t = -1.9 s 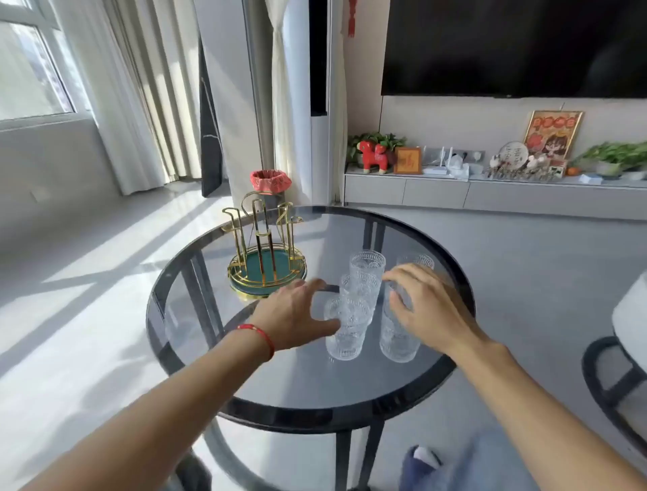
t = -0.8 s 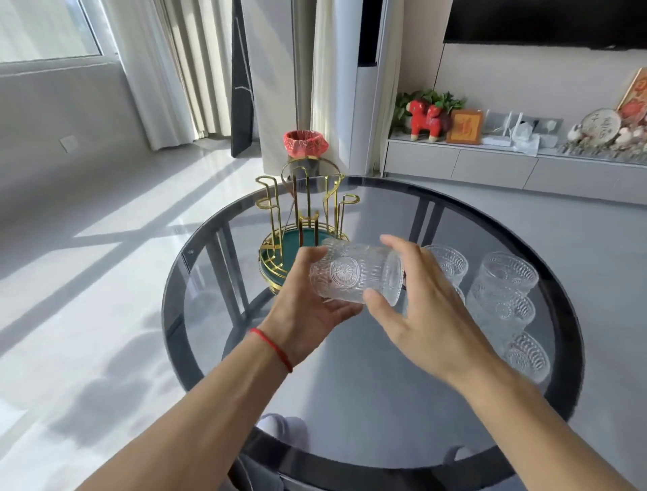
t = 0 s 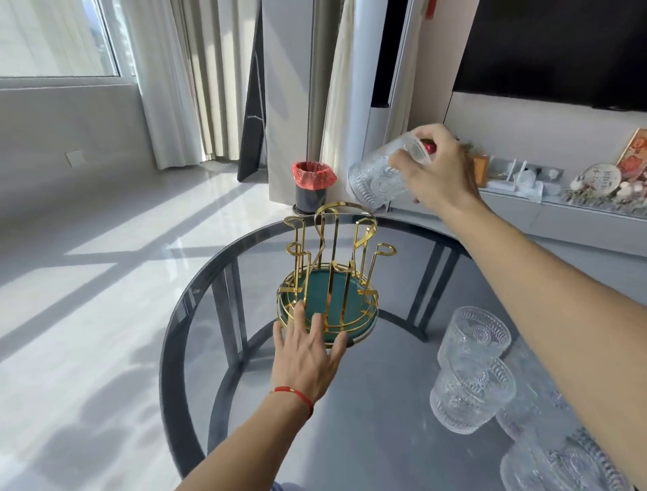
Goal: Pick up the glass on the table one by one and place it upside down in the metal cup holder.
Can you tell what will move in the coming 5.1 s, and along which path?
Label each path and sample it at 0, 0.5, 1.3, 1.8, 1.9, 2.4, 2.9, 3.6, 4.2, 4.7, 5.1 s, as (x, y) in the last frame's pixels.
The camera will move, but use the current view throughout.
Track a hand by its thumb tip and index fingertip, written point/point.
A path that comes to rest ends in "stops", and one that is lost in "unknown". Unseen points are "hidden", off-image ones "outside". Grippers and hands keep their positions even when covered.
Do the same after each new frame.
clear ribbed glass: (387, 172) (331, 195) (328, 227) stops
clear ribbed glass: (554, 466) (554, 466) (554, 466) (554, 466) (554, 466) (556, 474) (478, 407) (450, 237) (377, 209) (363, 234) (362, 241)
left hand: (343, 329)/(322, 326) (318, 326)/(316, 307) (315, 324)/(311, 313) (439, 402)/(430, 349) (475, 422)/(465, 365) outside/(535, 438) (518, 438)/(458, 352) (362, 364)/(346, 320) (357, 361)/(344, 321) stops
right hand: (393, 152)/(407, 135) (321, 180)/(329, 161) (347, 185)/(342, 186) (571, 368)/(547, 359) (628, 427)/(617, 402) outside/(572, 431) (548, 472)/(531, 396) (462, 225)/(486, 193) (375, 199)/(382, 172) (365, 241)/(356, 213) (401, 240)/(388, 226)

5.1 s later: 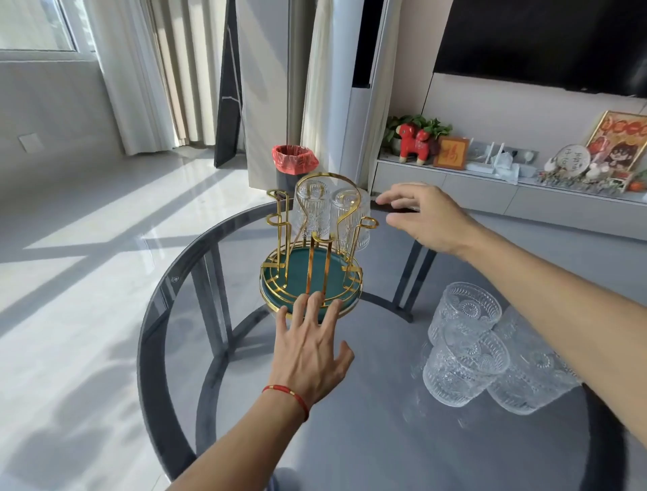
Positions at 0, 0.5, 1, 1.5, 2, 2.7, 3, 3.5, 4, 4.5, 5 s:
clear ribbed glass: (464, 366) (464, 366) (466, 361) (426, 338) (428, 273) (275, 168) (275, 199) (274, 216) (278, 210) stops
left hand: (348, 342)/(334, 303) (392, 344)/(389, 318) (493, 385)/(450, 317) (420, 312)/(408, 321) (329, 314)/(322, 302) (326, 341)/(320, 301) (325, 340)/(318, 300) (323, 341)/(320, 301) (342, 354)/(353, 305) (448, 387)/(464, 343) (501, 399)/(472, 347)
right hand: (392, 217)/(378, 203) (528, 361)/(517, 354) (536, 357)/(529, 353) (448, 355)/(442, 314) (448, 274)/(464, 230) (262, 142)/(278, 115) (260, 185)/(266, 158) (275, 206)/(263, 178) (390, 327)/(369, 303) (521, 365)/(596, 347) (511, 396)/(543, 360)

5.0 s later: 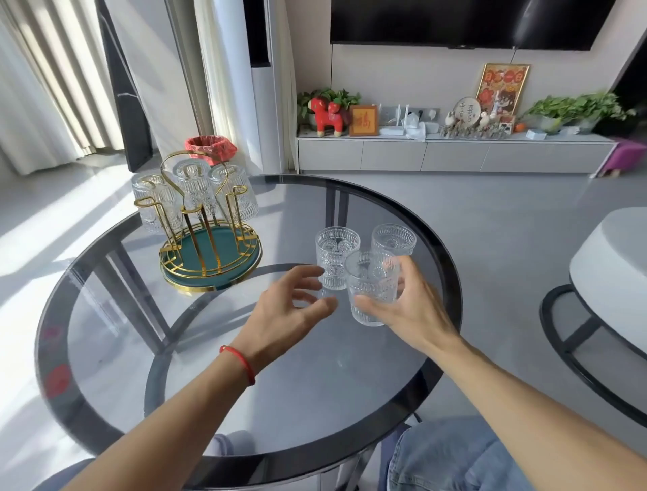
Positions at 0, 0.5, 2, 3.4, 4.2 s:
clear ribbed glass: (371, 288) (274, 258) (156, 228) stops
clear ribbed glass: (337, 256) (337, 256) (337, 256) (332, 255) (285, 233)
left hand: (336, 302)/(326, 272) (261, 252)/(263, 243) (237, 316)/(238, 274) (303, 301)/(287, 271) (258, 265)/(239, 254)
right hand: (353, 300)/(383, 270) (291, 254)/(288, 249) (130, 213)/(142, 183) (312, 272)/(347, 252) (285, 225)/(306, 207)

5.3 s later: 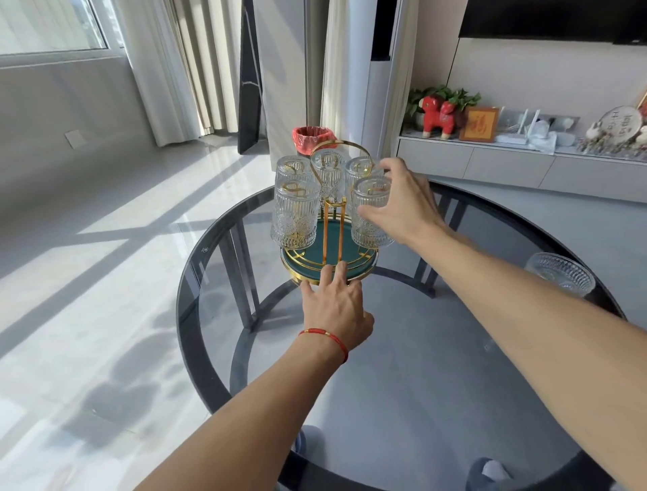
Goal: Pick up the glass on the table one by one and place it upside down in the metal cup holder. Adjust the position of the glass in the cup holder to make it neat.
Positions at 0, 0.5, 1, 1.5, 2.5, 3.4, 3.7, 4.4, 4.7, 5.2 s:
clear ribbed glass: (558, 280) (558, 280) (545, 290) (457, 293) (369, 209) (333, 225) stops
left hand: (363, 309)/(353, 289) (394, 299)/(397, 286) (425, 311)/(430, 294) (483, 301)/(435, 257) (342, 316)/(350, 278) (354, 324)/(365, 275) (355, 324)/(367, 276) (371, 313)/(365, 289) (370, 313)/(360, 290) (371, 314)/(358, 293)
right hand: (359, 207)/(383, 163) (464, 282)/(454, 258) (523, 290)/(583, 273) (440, 329)/(450, 264) (366, 215)/(389, 171) (316, 216)/(321, 180) (321, 215)/(324, 180) (383, 228)/(369, 182) (391, 227)/(373, 188) (401, 224)/(384, 189)

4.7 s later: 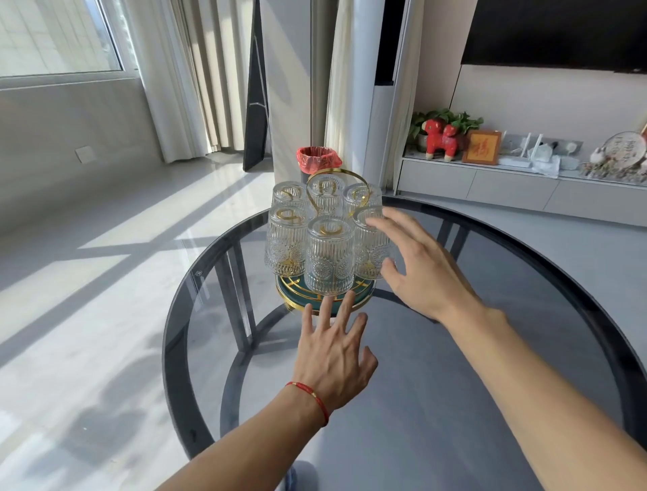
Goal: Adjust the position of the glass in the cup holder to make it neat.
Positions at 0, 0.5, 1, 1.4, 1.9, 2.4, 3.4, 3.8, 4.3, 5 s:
left hand: (366, 347)/(356, 321) (366, 348)/(354, 324) (368, 347)/(355, 320) (367, 347)/(356, 318) (366, 346)/(362, 298) (367, 346)/(361, 302) (369, 347)/(356, 321) stops
right hand: (388, 258)/(369, 217) (398, 255)/(381, 218) (398, 254)/(383, 215) (386, 255)/(375, 215) (347, 280)/(331, 238) (352, 279)/(331, 238) (403, 188)/(380, 188) (389, 191)/(362, 190) (391, 189)/(365, 192) (405, 191)/(369, 189)

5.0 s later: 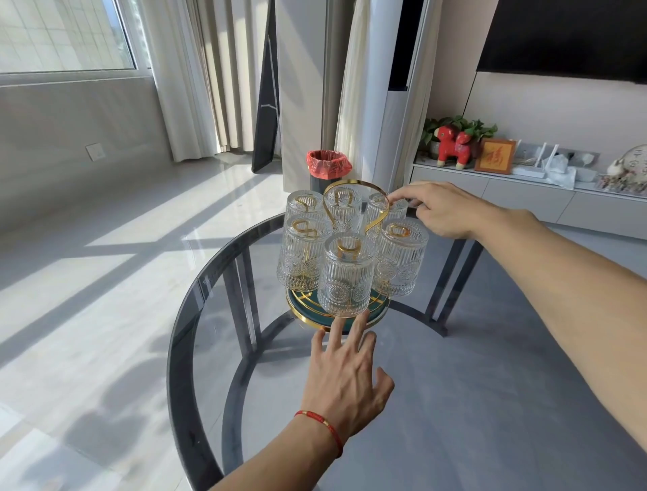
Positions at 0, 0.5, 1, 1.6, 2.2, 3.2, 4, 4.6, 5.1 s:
right hand: (425, 205)/(386, 201) (422, 197)/(385, 193) (387, 173)/(368, 179) (336, 147)/(331, 191) (329, 144)/(329, 198) (330, 148)/(332, 190) (327, 150)/(331, 188) (292, 165)/(300, 204) (278, 159)/(291, 200)

